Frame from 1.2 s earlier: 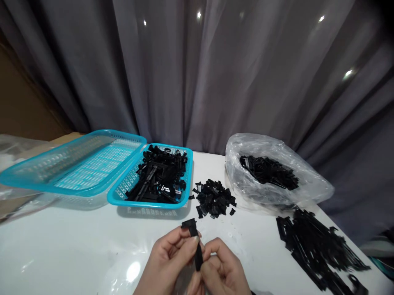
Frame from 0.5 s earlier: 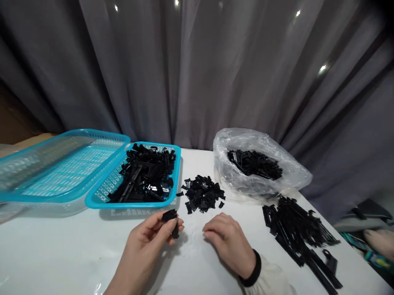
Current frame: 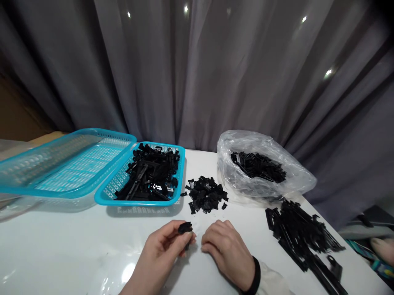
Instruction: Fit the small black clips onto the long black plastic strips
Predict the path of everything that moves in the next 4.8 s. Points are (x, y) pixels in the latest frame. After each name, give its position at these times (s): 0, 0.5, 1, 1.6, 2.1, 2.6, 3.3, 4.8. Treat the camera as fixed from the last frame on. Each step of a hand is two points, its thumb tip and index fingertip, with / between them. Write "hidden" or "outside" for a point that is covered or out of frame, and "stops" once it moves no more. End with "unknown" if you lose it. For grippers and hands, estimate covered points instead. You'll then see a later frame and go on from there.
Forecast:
long black plastic strip: (187, 234) (195, 251) (197, 259) (199, 262) (197, 260) (194, 246) (194, 243) (194, 255)
small white wheel: hidden (200, 246) hidden hidden hidden (193, 244) (193, 241) (195, 249)
left hand: (191, 233)/(192, 239) (199, 250)/(203, 256) (200, 256)/(206, 265) (197, 261)/(206, 269) (200, 260)/(203, 270) (197, 248)/(203, 253) (199, 245)/(202, 251) (205, 257)/(206, 263)
right hand: (205, 242)/(205, 247) (203, 246)/(196, 248) (201, 258)/(198, 258) (201, 267)/(202, 253) (196, 267)/(202, 249) (244, 214)/(240, 214) (242, 246)/(240, 253) (212, 256)/(194, 253)

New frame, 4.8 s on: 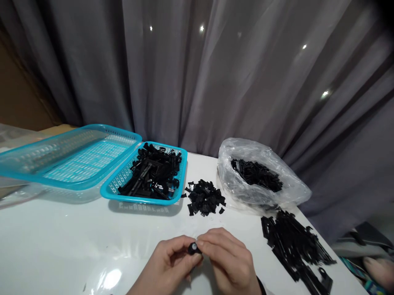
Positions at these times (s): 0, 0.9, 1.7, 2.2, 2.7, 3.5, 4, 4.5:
long black plastic strip: (193, 252) (195, 263) (192, 256) (196, 254) (196, 259) (193, 243) (191, 239) (191, 239)
small black clip: (222, 211) (222, 211) (222, 211) (222, 211) (222, 211) (222, 209) (215, 224) (218, 222)
small white wheel: (194, 247) (195, 248) (193, 244) (196, 252) (197, 257) (192, 241) (190, 237) (190, 237)
small white wheel: (197, 241) (199, 245) (197, 243) (203, 249) (202, 253) (196, 241) (194, 237) (195, 236)
left hand: (204, 254)/(204, 261) (207, 255)/(203, 269) (204, 249)/(199, 268) (199, 254)/(200, 263) (195, 259)/(203, 262) (198, 245)/(197, 255) (198, 242)/(197, 247) (199, 241)/(197, 249)
right hand: (211, 253)/(196, 247) (211, 251)/(200, 251) (211, 253)/(198, 249) (215, 250)/(201, 254) (201, 254)/(201, 248) (226, 208)/(222, 211) (219, 225)/(213, 226) (221, 224)/(220, 222)

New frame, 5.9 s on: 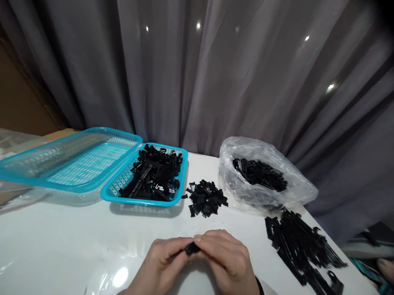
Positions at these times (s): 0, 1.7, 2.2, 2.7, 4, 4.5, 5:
long black plastic strip: (191, 249) (200, 234) (224, 203) hidden hidden hidden hidden
small black clip: (193, 247) (197, 246) (224, 215) hidden hidden hidden hidden
right hand: (204, 252)/(194, 242) (201, 249)/(198, 250) (230, 219)/(225, 216) (213, 177)/(208, 171) (205, 230)/(198, 244) (209, 234)/(198, 247) (209, 229)/(199, 231)

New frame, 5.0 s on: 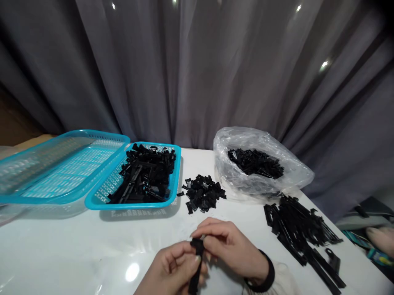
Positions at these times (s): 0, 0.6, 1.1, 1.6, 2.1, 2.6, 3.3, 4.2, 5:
long black plastic strip: (196, 265) (174, 225) (178, 231) (188, 242) (189, 249) (191, 253) (186, 235) (188, 241) (191, 253)
small white wheel: hidden hidden hidden (196, 236) hidden hidden (184, 233) (187, 239) (191, 253)
small white wheel: hidden hidden hidden hidden hidden hidden hidden (226, 216) (194, 251)
left hand: (201, 246)/(202, 256) (180, 221)/(181, 223) (185, 229)/(187, 230) (190, 244)/(196, 246) (189, 249)/(197, 248) (189, 253)/(199, 252) (189, 237)/(193, 239) (193, 243)/(195, 247) (197, 255)/(201, 263)
right hand: (206, 229)/(196, 232) (201, 233)/(199, 236) (200, 229)/(196, 237) (203, 237)/(196, 240) (199, 247)/(189, 248) (195, 254)/(192, 249) (234, 207)/(231, 209) (227, 213)/(226, 218) (198, 254)/(192, 246)

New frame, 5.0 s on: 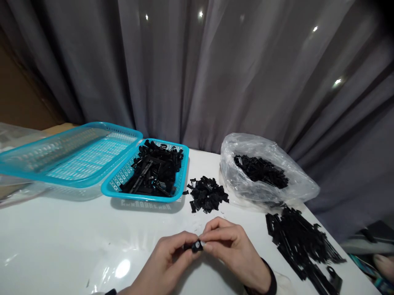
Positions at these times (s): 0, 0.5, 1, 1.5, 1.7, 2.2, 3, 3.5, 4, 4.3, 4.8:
long black plastic strip: (195, 247) (196, 251) (196, 242) (194, 239) (193, 236) (192, 230) (193, 233) (194, 237) (194, 240) (194, 238) (202, 226)
small black clip: hidden hidden hidden (227, 198) (228, 199) (199, 229) (196, 230) (195, 235) (195, 240) (195, 237) (202, 230)
small white wheel: (194, 247) (195, 243) (196, 240) (193, 236) (192, 235) (190, 228) hidden hidden hidden hidden hidden
small white wheel: (198, 244) (199, 248) (200, 240) (197, 236) (196, 235) hidden hidden hidden hidden hidden hidden
left hand: (200, 249)/(203, 257) (199, 250)/(202, 259) (195, 244)/(199, 251) (195, 240)/(198, 247) (197, 238)/(199, 245) (196, 235)/(198, 238) (195, 235)/(199, 237) (196, 238)/(201, 240) (192, 243)/(201, 245) (193, 240)/(200, 245) (195, 236)/(198, 238)
right hand: (202, 247)/(196, 239) (201, 250)/(200, 246) (223, 207)/(219, 205) (230, 200)/(228, 202) (231, 198)/(230, 202) (203, 230)/(201, 230) (200, 233)/(195, 229) (199, 240)/(195, 234) (196, 245)/(194, 240) (195, 242)/(196, 242) (209, 234)/(204, 235)

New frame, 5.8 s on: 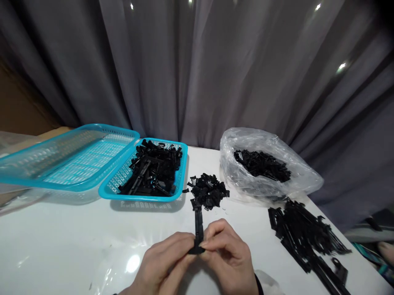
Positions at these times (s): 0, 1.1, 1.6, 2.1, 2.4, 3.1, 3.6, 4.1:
long black plastic strip: (199, 229) (252, 168) hidden hidden hidden hidden hidden hidden
long black plastic strip: hidden hidden (148, 196) (171, 199) (190, 245) (193, 245) (173, 211) (180, 224)
left hand: (190, 254)/(202, 256) (184, 244)/(198, 240) (181, 245)/(184, 268) (181, 237)/(191, 238) (187, 249)/(191, 234) (197, 250)/(198, 240) (176, 212)/(177, 203) (188, 227)/(190, 227)
right hand: (202, 253)/(201, 252) (247, 166)/(253, 155) (153, 196)/(146, 196) (174, 199)/(174, 195) (201, 243)/(193, 245) (204, 249)/(200, 235) (211, 222)/(207, 226) (204, 224)/(204, 230)

